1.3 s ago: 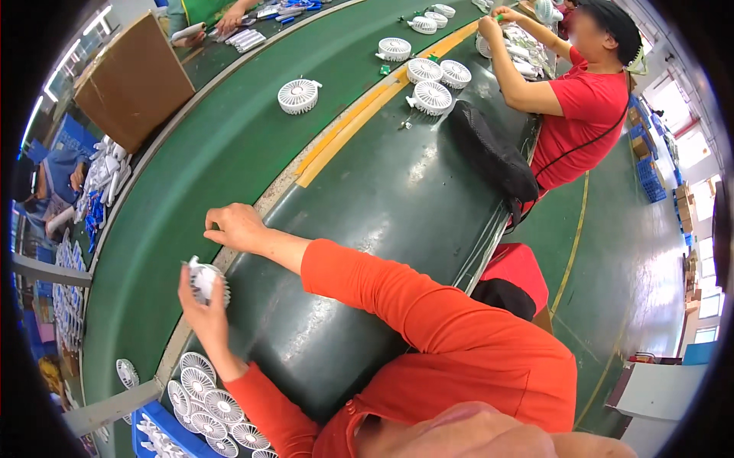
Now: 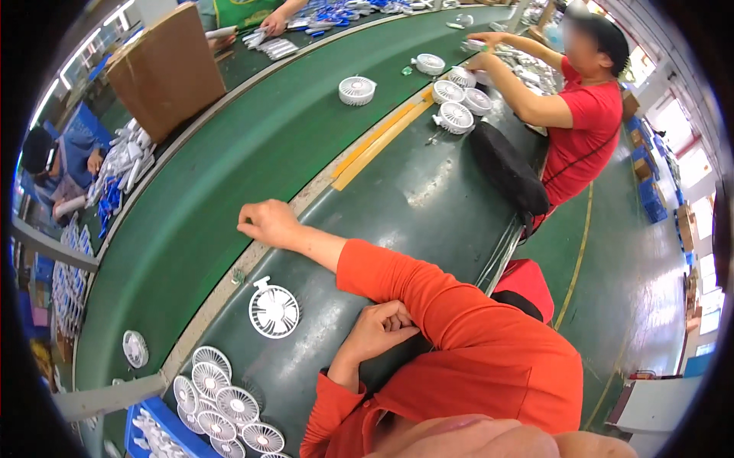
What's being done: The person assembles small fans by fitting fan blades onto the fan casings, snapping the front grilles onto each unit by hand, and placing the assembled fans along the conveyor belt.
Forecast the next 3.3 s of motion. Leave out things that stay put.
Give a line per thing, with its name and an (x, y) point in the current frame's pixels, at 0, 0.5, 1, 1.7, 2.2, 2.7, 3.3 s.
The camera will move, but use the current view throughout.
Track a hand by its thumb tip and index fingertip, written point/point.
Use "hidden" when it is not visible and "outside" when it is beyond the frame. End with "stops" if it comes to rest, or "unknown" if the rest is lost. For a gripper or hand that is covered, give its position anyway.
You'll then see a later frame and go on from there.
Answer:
left hand: (411, 331)/(404, 324) (418, 375)/(452, 375) (356, 387)/(426, 393) (402, 419)/(438, 380) (424, 441)/(407, 407) outside outside
right hand: (238, 229)/(243, 225) (251, 218)/(253, 214) stops

